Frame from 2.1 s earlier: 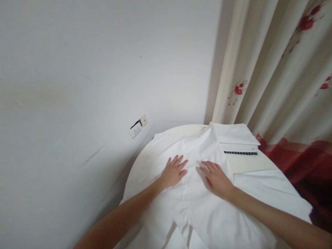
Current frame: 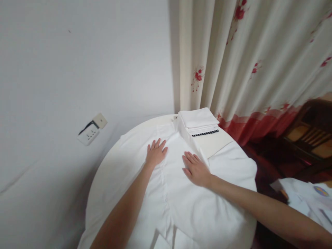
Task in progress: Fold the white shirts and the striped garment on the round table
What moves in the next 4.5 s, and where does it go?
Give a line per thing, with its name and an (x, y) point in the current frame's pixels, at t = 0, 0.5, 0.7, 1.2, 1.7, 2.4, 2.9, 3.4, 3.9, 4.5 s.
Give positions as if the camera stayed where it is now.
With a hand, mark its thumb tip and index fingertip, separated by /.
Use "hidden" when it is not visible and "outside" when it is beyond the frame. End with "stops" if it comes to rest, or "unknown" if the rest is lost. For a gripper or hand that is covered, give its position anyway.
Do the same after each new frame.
white collared shirt: (167, 183) (167, 183) (167, 179) (166, 176) (169, 182) (165, 182) (165, 182) (166, 184) (166, 184) (166, 191)
left hand: (166, 148)/(165, 141) (165, 145)/(166, 139) (183, 151)/(186, 143) (211, 178)/(210, 159) (210, 175)/(211, 161) (222, 201)/(226, 193) (216, 194)/(220, 194) (219, 186)/(222, 174) (215, 186)/(209, 178) (135, 157)/(138, 158)
right hand: (185, 169)/(183, 157) (225, 166)/(219, 161) (246, 157)/(245, 153) (250, 159)/(248, 156) (245, 160)/(243, 144) (222, 229)/(206, 210) (232, 194)/(221, 189) (226, 183)/(220, 170) (229, 173)/(221, 173) (231, 165)/(225, 163)

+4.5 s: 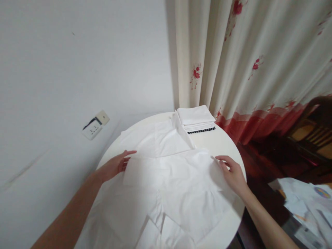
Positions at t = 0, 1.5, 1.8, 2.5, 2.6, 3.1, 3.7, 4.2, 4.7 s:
left hand: (130, 151)/(134, 152) (123, 157)/(122, 153) (117, 149)/(115, 146) (168, 163)/(173, 156) (192, 177)/(200, 169) (194, 162)/(196, 154) (201, 156)/(201, 158) (132, 149)/(132, 146) (130, 139)/(129, 140)
right hand: (221, 161)/(216, 160) (204, 190)/(199, 181) (223, 209)/(214, 193) (229, 181)/(222, 177) (224, 179)/(215, 174) (207, 157)/(200, 155) (205, 156)/(200, 153) (200, 156)/(199, 158) (202, 154)/(200, 156)

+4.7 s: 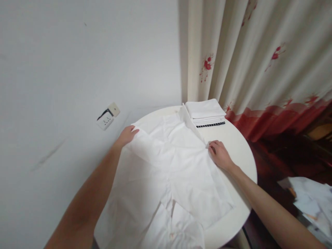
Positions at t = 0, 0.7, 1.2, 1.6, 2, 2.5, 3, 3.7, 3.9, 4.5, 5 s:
left hand: (141, 130)/(140, 131) (152, 136)/(150, 130) (154, 148)/(153, 140) (147, 144)/(146, 138) unknown
right hand: (210, 148)/(209, 150) (204, 161)/(201, 151) (193, 169)/(193, 154) (216, 166)/(218, 153) (200, 161)/(194, 150) (209, 161)/(208, 148) (204, 193)/(196, 175) (204, 196)/(196, 178) (204, 195)/(196, 178) unknown

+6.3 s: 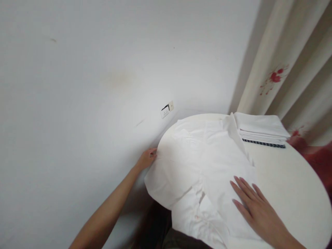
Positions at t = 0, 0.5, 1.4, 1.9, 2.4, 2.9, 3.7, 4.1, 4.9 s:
left hand: (157, 155)/(159, 150) (152, 169)/(156, 168) (166, 162)/(167, 166) (159, 164)/(163, 163) (153, 182)/(155, 176) (145, 163)/(148, 162) (170, 159)/(173, 153) (154, 158)/(160, 154) (174, 147)/(179, 144)
right hand: (235, 204)/(231, 184) (235, 205)/(231, 184) (222, 190)/(218, 176) (176, 179)/(169, 169) (176, 179)/(169, 170) (176, 180)/(169, 171) (206, 150)/(201, 147) (202, 150)/(197, 148) (219, 149)/(219, 144)

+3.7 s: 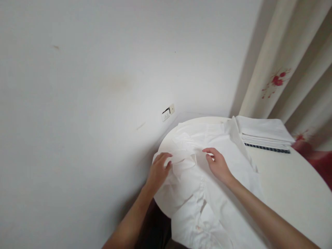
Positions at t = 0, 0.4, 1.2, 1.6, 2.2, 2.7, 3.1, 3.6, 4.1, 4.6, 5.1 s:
left hand: (170, 164)/(173, 158) (154, 162)/(160, 158) (175, 151)/(180, 148) (171, 154)/(175, 152) (165, 152)/(167, 150) (156, 188)/(163, 178) (152, 202)/(160, 193) (163, 154)/(165, 150) (161, 157)/(164, 151) (153, 201)/(156, 199) (147, 199)/(146, 203)
right hand: (207, 155)/(202, 152) (203, 155)/(198, 152) (221, 154)/(221, 149) (239, 138)/(239, 140) (240, 127)/(242, 128) (232, 124)/(234, 124) (232, 129)/(235, 130) unknown

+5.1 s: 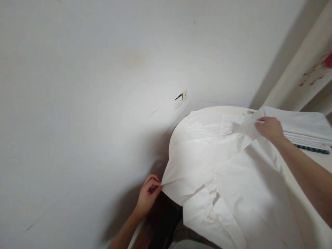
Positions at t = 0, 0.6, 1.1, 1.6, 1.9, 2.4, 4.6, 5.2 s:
white collared shirt: (220, 170) (218, 170) (218, 167) (216, 168) (214, 165) (213, 165) (209, 158) (213, 165)
left hand: (161, 185)/(160, 189) (163, 182)/(161, 182) (165, 175)/(163, 174) (171, 172)/(169, 176) (173, 180)/(172, 184) (173, 165)/(171, 158) (234, 120)/(232, 117) (227, 160)/(231, 149)
right hand: (257, 125)/(256, 122) (258, 125)/(257, 124) (273, 130)/(270, 128) (262, 157)/(260, 150) (253, 144)/(250, 139) (233, 151)/(232, 142) (237, 147)/(242, 138) (238, 148)/(240, 139)

